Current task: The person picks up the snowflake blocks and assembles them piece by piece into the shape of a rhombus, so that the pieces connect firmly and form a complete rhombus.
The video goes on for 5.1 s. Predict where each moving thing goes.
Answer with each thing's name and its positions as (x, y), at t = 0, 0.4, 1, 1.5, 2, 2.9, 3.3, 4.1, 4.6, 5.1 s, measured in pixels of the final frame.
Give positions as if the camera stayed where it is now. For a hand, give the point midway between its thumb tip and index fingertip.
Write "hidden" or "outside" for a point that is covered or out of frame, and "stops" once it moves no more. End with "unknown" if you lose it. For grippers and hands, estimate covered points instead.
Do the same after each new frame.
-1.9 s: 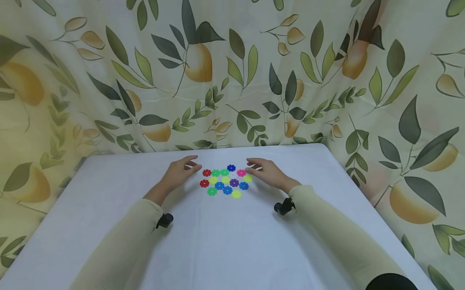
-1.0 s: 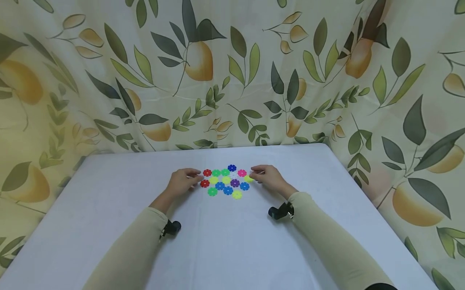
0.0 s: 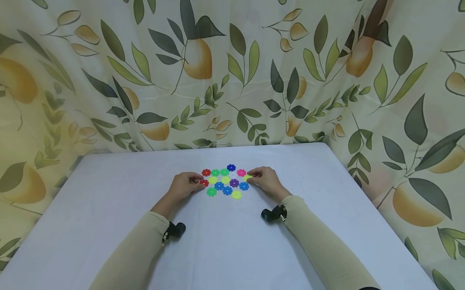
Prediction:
red snowflake block: (204, 183) (204, 183) (204, 184) (201, 184) (201, 187) (206, 195) (214, 200) (217, 201) stops
yellow snowflake block: (248, 178) (248, 178) (248, 179) (248, 179) (249, 181) (248, 189) (246, 191) (238, 195) (236, 195) (233, 196)
left hand: (212, 182) (212, 183) (212, 182) (209, 181) (209, 184) (214, 191) (222, 195) (225, 197) stops
right hand: (255, 177) (256, 178) (258, 177) (259, 178) (259, 180) (257, 187) (255, 190) (248, 193) (246, 194) (243, 194)

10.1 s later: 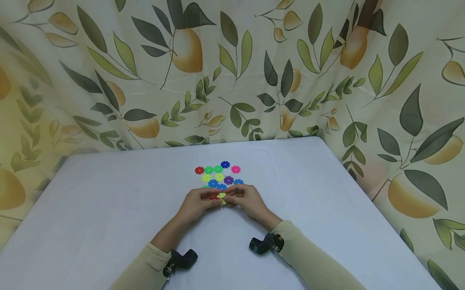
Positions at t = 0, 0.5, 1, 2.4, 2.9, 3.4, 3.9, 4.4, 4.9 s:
blue snowflake block: (238, 182) (238, 182) hidden (238, 183) (239, 183) (243, 181) (241, 185) (235, 190) (233, 192)
left hand: (231, 197) (230, 195) (229, 194) (228, 192) stops
right hand: (232, 195) (233, 195) (239, 187) (245, 182) (246, 182) (248, 180) (248, 183) (243, 188) (241, 190)

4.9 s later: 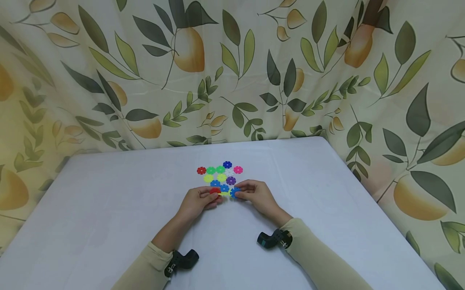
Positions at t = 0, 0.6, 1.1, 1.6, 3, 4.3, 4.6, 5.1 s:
red snowflake block: (215, 190) (215, 191) (216, 193) (217, 195) (209, 198) (203, 195) stops
yellow snowflake block: (225, 194) (224, 195) (225, 195) (224, 199) (218, 200) (213, 195) stops
blue snowflake block: (235, 193) (233, 194) (231, 195) (230, 198) (226, 199) (221, 194) stops
right hand: (243, 190) (242, 192) (240, 193) (239, 196) (235, 197) (242, 189) stops

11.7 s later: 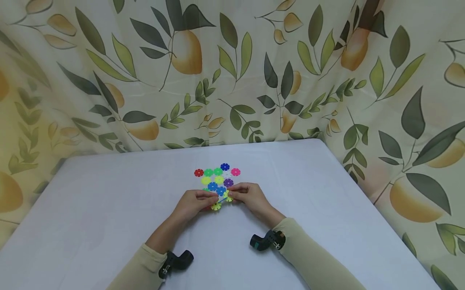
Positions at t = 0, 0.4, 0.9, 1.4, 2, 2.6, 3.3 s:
red snowflake block: (206, 209) (209, 212) (210, 222) (207, 227) (208, 223) stops
yellow snowflake block: (216, 206) (218, 208) (215, 212) (212, 216) (211, 213) stops
blue snowflake block: (222, 201) (223, 202) (220, 205) (216, 208) (214, 204) stops
yellow snowflake block: (227, 197) (227, 195) (222, 198) (219, 201) (216, 197) stops
right hand: (236, 191) (236, 190) (231, 194) (227, 197) (241, 185) (245, 168) (244, 171)

